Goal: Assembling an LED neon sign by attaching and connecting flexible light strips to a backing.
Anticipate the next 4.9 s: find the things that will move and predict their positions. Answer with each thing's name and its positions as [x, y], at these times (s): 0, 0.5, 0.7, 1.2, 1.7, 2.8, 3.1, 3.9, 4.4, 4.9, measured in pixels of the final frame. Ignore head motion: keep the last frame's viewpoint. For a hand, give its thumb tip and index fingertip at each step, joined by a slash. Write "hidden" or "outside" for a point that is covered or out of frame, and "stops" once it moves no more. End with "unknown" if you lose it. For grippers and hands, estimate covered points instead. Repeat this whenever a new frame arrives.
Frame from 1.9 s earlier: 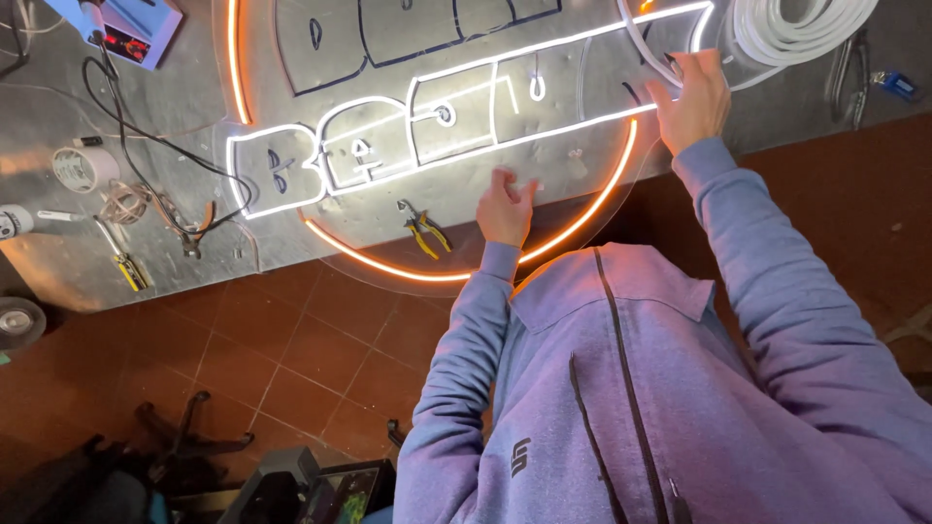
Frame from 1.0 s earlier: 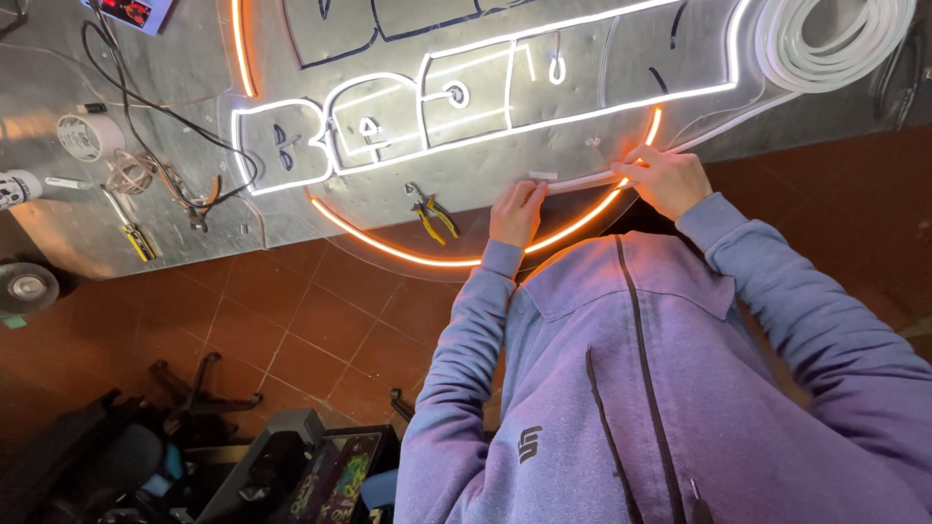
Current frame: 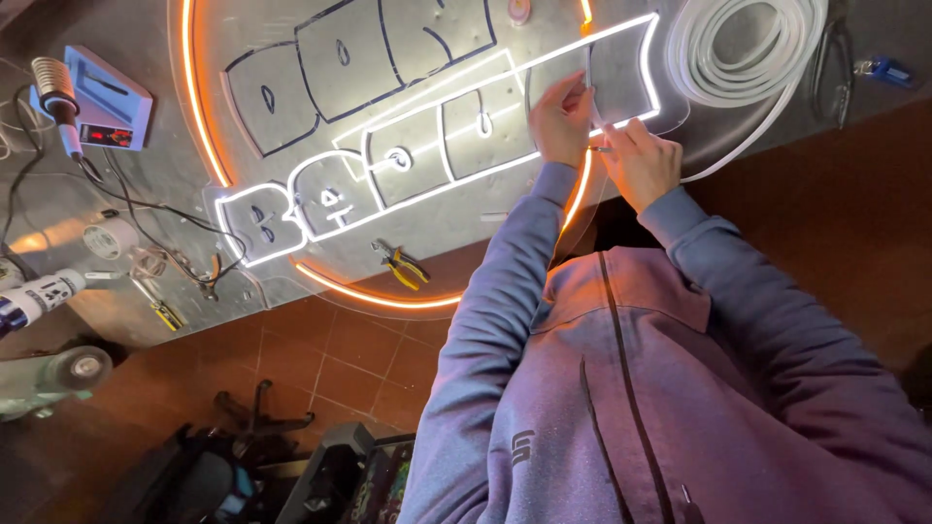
coiled white LED neon strip: [743, 61] [768, 43] [777, 43] [781, 44] [774, 50] [711, 70] [695, 89] [695, 92] [688, 89] [702, 82]
small metal craft knife: [599, 148] [592, 154] [596, 154] [598, 153] [602, 147] [656, 165] [638, 185] [622, 201] stops
left hand: [588, 96]/[582, 77] [577, 93]/[577, 80] [578, 96]/[581, 78] [580, 98]/[592, 64] [578, 93]/[592, 71] [613, 180]/[612, 178] [608, 185]/[609, 181] [611, 187]/[613, 184] [612, 183]/[610, 183] [621, 188]/[615, 190]
right hand: [614, 152]/[607, 127] [605, 145]/[601, 120] [608, 146]/[604, 121] [616, 145]/[608, 125] [621, 138]/[611, 116] [653, 161]/[652, 153] [643, 193]/[637, 207] [629, 199]/[625, 223] stops

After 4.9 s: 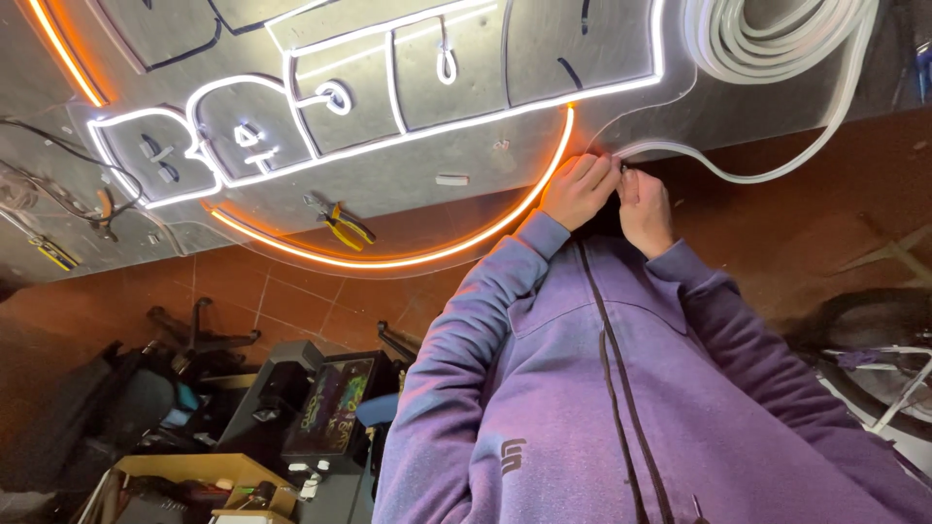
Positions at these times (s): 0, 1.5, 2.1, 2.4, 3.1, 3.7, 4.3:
coiled white LED neon strip: [779, 41] [801, 50] [774, 22] stops
short piece of white LED neon strip: hidden hidden [379, 314] [306, 376] [300, 360] [310, 352] [283, 397]
small metal craft knife: [623, 169] hidden [436, 305] [366, 361] [330, 365] [347, 360] [354, 374]
left hand: [624, 169]/[616, 169] [638, 194]/[638, 194] [373, 318]/[387, 303] [299, 376]/[330, 378] [325, 349]/[324, 359] [340, 345]/[338, 358] [272, 401]/[313, 403]
right hand: [633, 167]/[623, 198] [635, 167]/[631, 180] [438, 312]/[468, 324] [368, 371]/[384, 366] [341, 378]/[344, 369] [359, 360]/[366, 391] [361, 381]/[364, 378]

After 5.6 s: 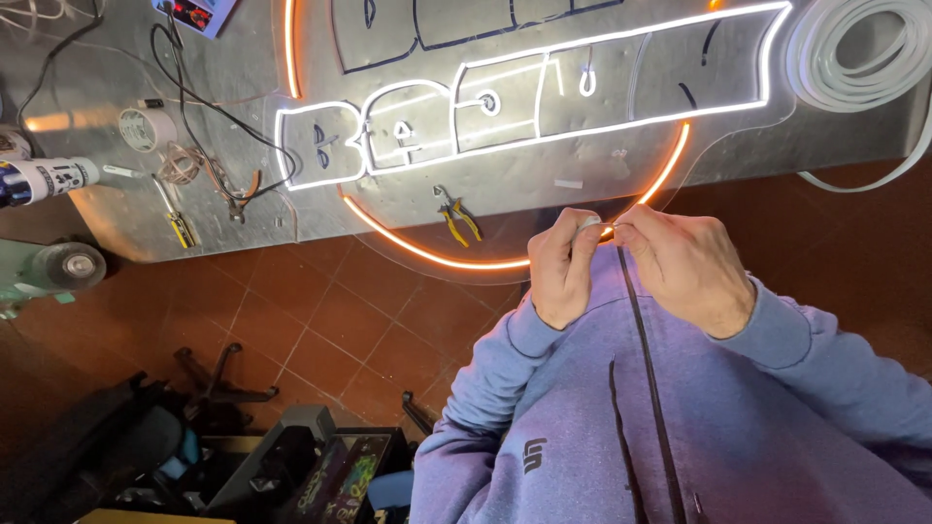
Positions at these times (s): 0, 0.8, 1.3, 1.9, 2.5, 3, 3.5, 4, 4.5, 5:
short piece of white LED neon strip: [591, 223] [608, 222] [619, 221] [619, 226] [619, 223] [616, 213] [622, 245] [641, 291] [606, 255] [602, 256]
small metal craft knife: [612, 227] [620, 224] [630, 225] [628, 229] [629, 223] [646, 228] [690, 229] [650, 245] [639, 230] [629, 258]
left hand: [595, 225]/[607, 233] [606, 225]/[624, 229] [617, 224]/[635, 225] [619, 227]/[631, 227] [619, 224]/[630, 227] [612, 222]/[618, 216] [620, 254]/[620, 251] [644, 300]/[663, 270] [611, 261]/[611, 243] [611, 260]/[605, 248]
right hand: [621, 228]/[627, 235] [627, 228]/[638, 238] [638, 226]/[649, 240] [638, 229]/[648, 244] [628, 222]/[642, 237] [656, 232]/[660, 233] [628, 256]/[638, 240] [648, 294]/[660, 286] [655, 222]/[634, 263] [647, 272]/[636, 252]

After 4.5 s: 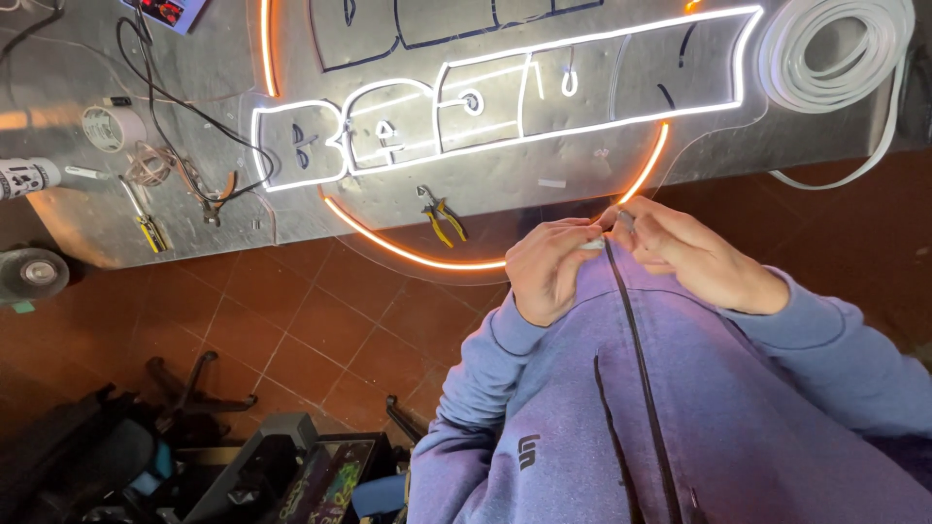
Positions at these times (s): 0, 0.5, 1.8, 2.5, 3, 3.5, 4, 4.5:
short piece of white LED neon strip: [593, 243] [589, 245] [596, 247] [598, 250] [609, 247] [532, 252] [537, 225] [530, 214]
small metal craft knife: [625, 218] [615, 246] [614, 250] [616, 251] [645, 220] [637, 166] [601, 170] [576, 207]
left hand: [598, 249]/[597, 232] [597, 248]/[591, 237] [603, 256]/[601, 237] [600, 265]/[600, 245] [614, 263]/[608, 238] [548, 243]/[550, 244] [553, 222]/[544, 213] [540, 215]/[546, 210]
right hand: [641, 209]/[621, 252] [634, 260]/[622, 240] [629, 269]/[622, 249] [632, 267]/[616, 249] [633, 240]/[626, 246] [602, 173]/[610, 177] [582, 181]/[578, 182] [591, 209]/[575, 221]

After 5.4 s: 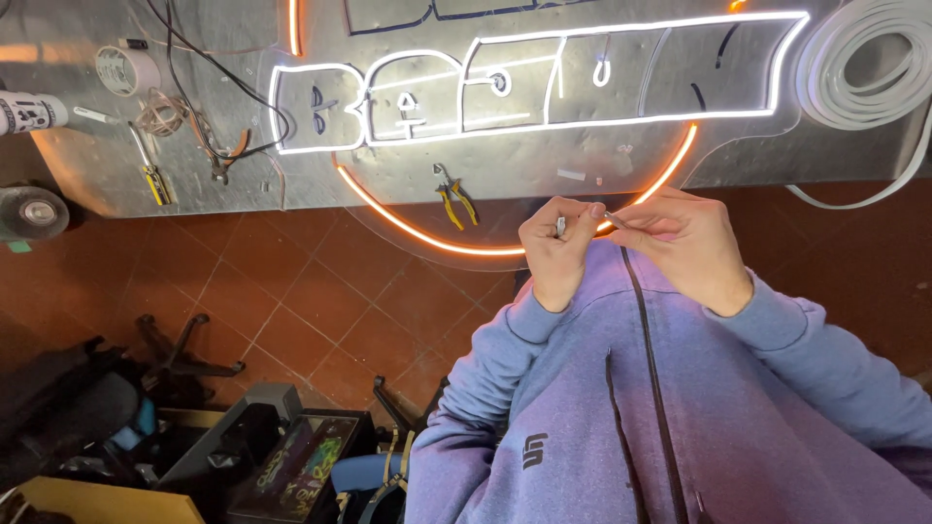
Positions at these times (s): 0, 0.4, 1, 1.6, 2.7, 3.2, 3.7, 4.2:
short piece of white LED neon strip: [564, 224] [567, 226] [561, 229] [561, 223] [594, 242] [599, 236] stops
small metal craft knife: [616, 220] [617, 216] [615, 221] [655, 189] [607, 245] [610, 238] stops
left hand: [603, 206]/[601, 215] [604, 207]/[602, 215] [594, 218]/[593, 220] [575, 234]/[584, 212] [596, 245]/[603, 252] [603, 240]/[613, 241] [617, 236]/[619, 233] [610, 239]/[615, 236]
right hand: [613, 238]/[618, 222] [626, 221]/[619, 216] [624, 234]/[623, 225] [651, 207]/[639, 197] [617, 247]/[616, 259] [615, 240]/[625, 256] [621, 235]/[632, 253] [616, 237]/[622, 249]

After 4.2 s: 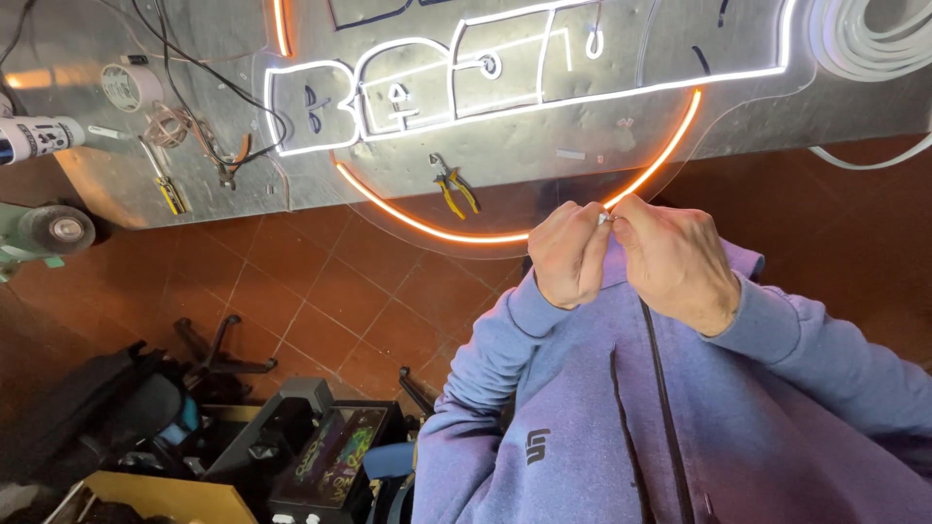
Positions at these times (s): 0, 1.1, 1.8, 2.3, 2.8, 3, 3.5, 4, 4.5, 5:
short piece of white LED neon strip: [603, 218] [604, 216] [598, 213] [610, 222] [608, 252] [620, 256] [608, 219] [610, 206] [616, 211] [620, 215]
small metal craft knife: [613, 217] [614, 214] [618, 214] [680, 210] [651, 225] [644, 217] [641, 182] [633, 209] [639, 212] [643, 217]
left hand: [607, 223]/[613, 219] [604, 221]/[615, 218] [603, 214]/[613, 216] [610, 233]/[613, 229] [613, 258]/[611, 231] [614, 261]/[629, 243] [613, 225]/[616, 213] [616, 216]/[611, 200] [622, 221]/[620, 207] [623, 225]/[618, 211]
right hand: [616, 220]/[623, 232] [618, 215]/[627, 233] [623, 212]/[629, 231] [618, 230]/[634, 221] [622, 258]/[635, 262] [617, 249]/[617, 260] [632, 195]/[610, 193] [651, 225]/[647, 202] [660, 224]/[646, 209] [653, 228]/[637, 216]

